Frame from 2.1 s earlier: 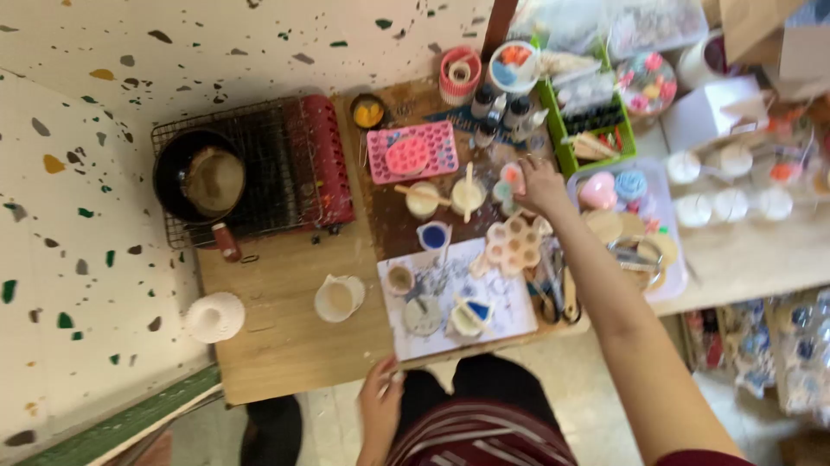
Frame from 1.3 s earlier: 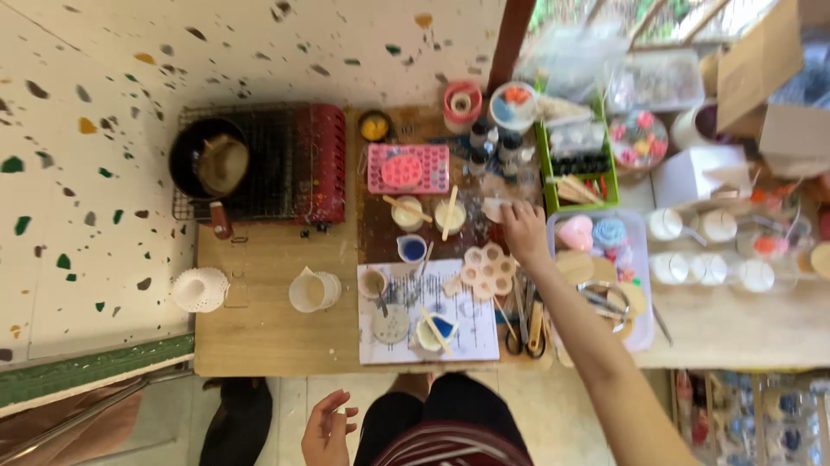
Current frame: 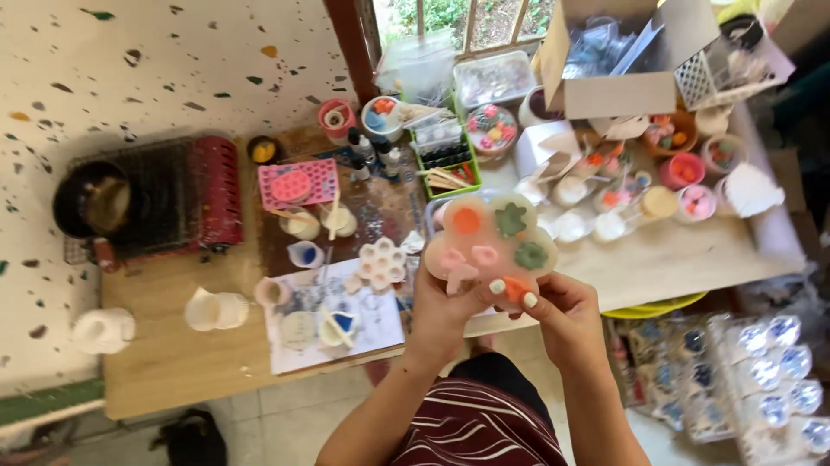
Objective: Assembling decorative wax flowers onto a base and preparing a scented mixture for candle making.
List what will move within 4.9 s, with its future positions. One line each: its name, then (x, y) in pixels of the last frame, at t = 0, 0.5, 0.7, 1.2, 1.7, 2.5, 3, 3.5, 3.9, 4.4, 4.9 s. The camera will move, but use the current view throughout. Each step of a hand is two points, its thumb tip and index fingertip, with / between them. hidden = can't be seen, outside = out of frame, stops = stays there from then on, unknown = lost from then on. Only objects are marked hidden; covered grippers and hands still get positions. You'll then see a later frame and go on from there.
translucent flower-shaped silicone mold: (490, 250) (500, 216) (499, 211) (511, 209) (527, 210) (537, 225) (549, 213) (546, 219) (538, 220) (529, 229) (531, 234)
orange wax flower: (515, 289) (529, 248) (525, 246) (528, 248) (542, 248) (551, 272) (542, 257) (542, 268) (534, 268) (527, 279) (523, 285)
green wax succulent: (529, 255) (538, 210) (540, 210) (548, 212) (570, 221) (580, 234) (585, 240) (585, 240) (577, 247) (566, 255) (566, 252)
left hand: (495, 285)/(469, 243) (509, 240)/(489, 217) (505, 235)/(478, 206) (502, 228)/(494, 201) (542, 245)/(492, 196) (528, 282)/(516, 233) (548, 271)/(530, 241) (541, 281)/(526, 242) (537, 282)/(521, 244) (526, 291)/(515, 258) (515, 300)/(515, 256)
right hand: (527, 296)/(518, 282) (550, 261)/(537, 243) (535, 252)/(529, 236) (546, 261)/(537, 241) (545, 250)/(540, 216) (570, 242)/(536, 211) (553, 248)/(552, 209) (557, 250)/(548, 224) (553, 248)/(544, 216) (543, 274)/(536, 222) (550, 273)/(536, 222)

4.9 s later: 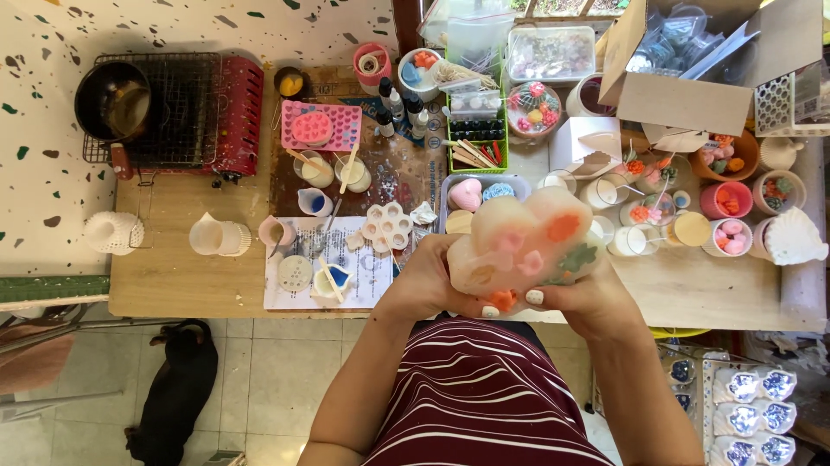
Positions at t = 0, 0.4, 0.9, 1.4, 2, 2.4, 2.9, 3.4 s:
translucent flower-shaped silicone mold: (525, 249) (522, 236) (515, 216) (513, 225) (512, 229) (510, 223) stops
orange wax flower: (502, 300) (508, 283) (516, 263) (519, 275) (517, 283) (514, 278) stops
green wax succulent: (558, 278) (556, 260) (554, 238) (557, 244) (556, 250) (551, 246) (538, 243) (542, 246)
left hand: (489, 316)/(501, 268) (497, 285)/(492, 235) (498, 244)/(493, 234) (490, 254)/(490, 243) (490, 262)/(488, 243) (479, 244)/(483, 229) (478, 242)/(477, 227) (482, 243)/(488, 231)
right hand: (534, 296)/(535, 236) (526, 279)/(538, 229) (540, 263)/(533, 244) (552, 264)/(532, 244) (547, 271)/(530, 244) (534, 278)/(528, 246) (517, 272)/(579, 222) (534, 282)/(504, 269)

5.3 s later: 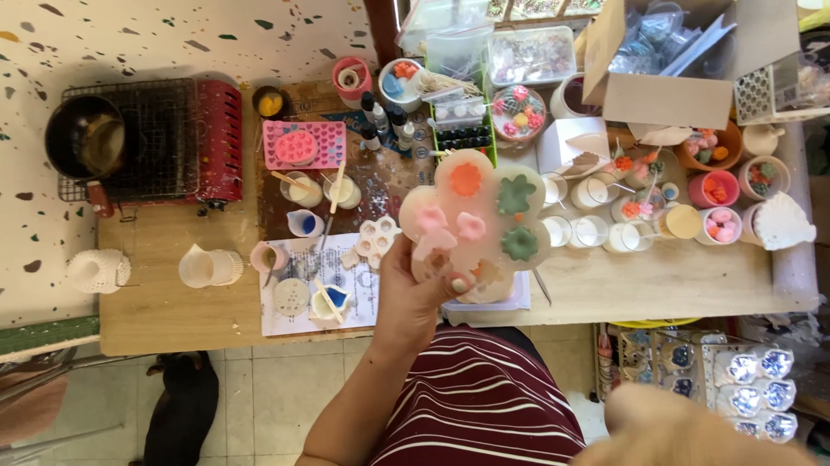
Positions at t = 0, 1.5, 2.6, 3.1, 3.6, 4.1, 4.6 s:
translucent flower-shaped silicone mold: (473, 225) (486, 267) (617, 257) (663, 258) (618, 241) (627, 237) (643, 246)
green wax succulent: (520, 242) hidden (646, 275) (691, 288) (633, 287) (637, 283) (646, 291)
left hand: (461, 273)/(440, 224) (485, 292)/(466, 283) (608, 275)/(588, 258) (643, 273)/(614, 255) (643, 279)/(595, 219) (629, 259)/(607, 223) (654, 273)/(616, 220)
right hand: outside/(623, 438) (485, 301)/(496, 312) (700, 203)/(707, 188) (777, 253)/(687, 251) (641, 296)/(627, 275) (647, 296)/(631, 281) (651, 313)/(642, 252)

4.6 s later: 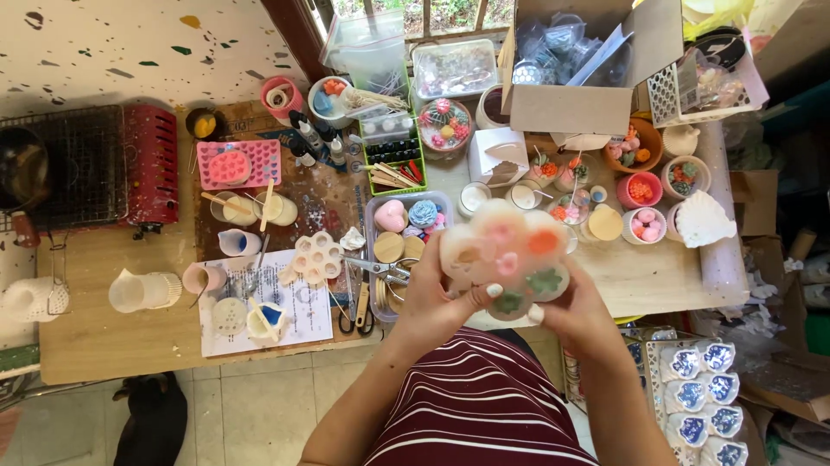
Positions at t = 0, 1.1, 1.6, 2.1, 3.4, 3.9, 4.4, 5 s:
translucent flower-shaped silicone mold: (504, 259) (511, 264) hidden hidden (524, 256) (515, 260) (528, 252) (523, 250)
green wax succulent: (508, 302) (507, 308) hidden hidden (510, 306) (521, 305) (631, 361) outside
left hand: (497, 286)/(473, 236) (500, 326)/(497, 287) outside/(553, 406) unknown
right hand: (522, 322)/(517, 262) (533, 286)/(524, 250) (621, 390)/(641, 259) (693, 439)/(685, 293) (524, 326)/(508, 289) (534, 320)/(531, 296) outside/(706, 450) (705, 332)/(732, 310)

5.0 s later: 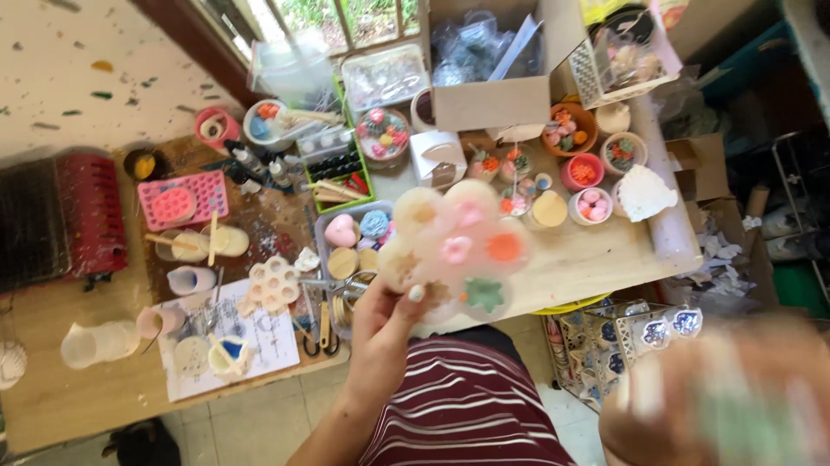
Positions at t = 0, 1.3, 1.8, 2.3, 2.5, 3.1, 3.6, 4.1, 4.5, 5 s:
translucent flower-shaped silicone mold: (454, 251) (496, 234) (501, 282) (561, 268) (561, 236) (529, 237) (531, 235) (539, 230) stops
green wax succulent: (746, 421) hidden hidden (589, 174) stops
left hand: (419, 290)/(428, 270) (468, 252)/(469, 258) (484, 288)/(481, 298) (518, 272)/(528, 258) (526, 259)/(528, 236) (538, 267)/(508, 223) (538, 262)/(512, 223) (565, 286)/(517, 222) (559, 291)/(521, 222) (550, 287)/(520, 224)
right hand: (623, 309)/(644, 285) (483, 278)/(487, 260) (531, 310)/(533, 298) (722, 278)/(678, 266) (608, 287)/(565, 259) (558, 283)/(550, 255) (559, 282)/(548, 257) (572, 251)/(551, 234) (579, 250)/(557, 235) (576, 254)/(559, 244)

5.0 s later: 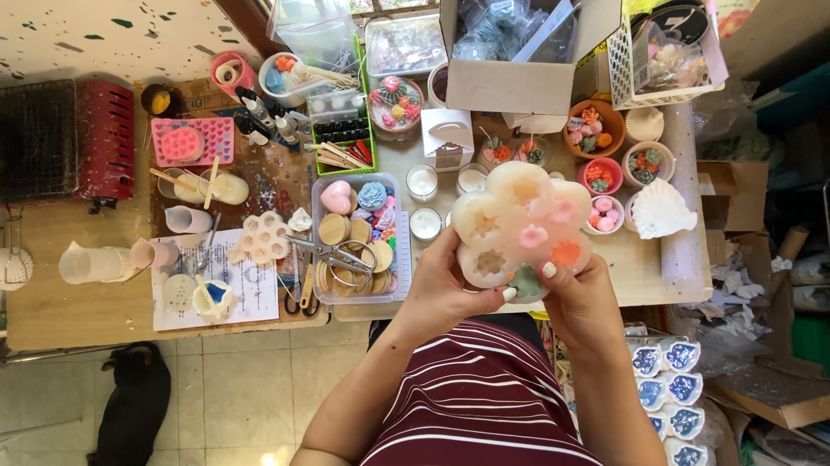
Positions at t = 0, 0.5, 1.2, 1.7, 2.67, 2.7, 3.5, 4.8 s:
translucent flower-shaped silicone mold: (521, 232) (520, 232) (518, 237) (511, 240) (481, 234) (481, 234) (478, 262) (498, 245)
left hand: (509, 294)/(494, 222) (497, 287)/(492, 230) (514, 292)/(487, 222) (502, 298)/(486, 228) (478, 269)/(469, 226) (477, 268)/(467, 225) (453, 295)/(461, 240) (487, 283)/(482, 231)
right hand: (550, 264)/(537, 251) (543, 268)/(537, 251) (520, 271)/(539, 224) (521, 270)/(531, 238) (513, 292)/(510, 261) (513, 293)/(509, 262) (531, 298)/(520, 270) (534, 278)/(552, 239)

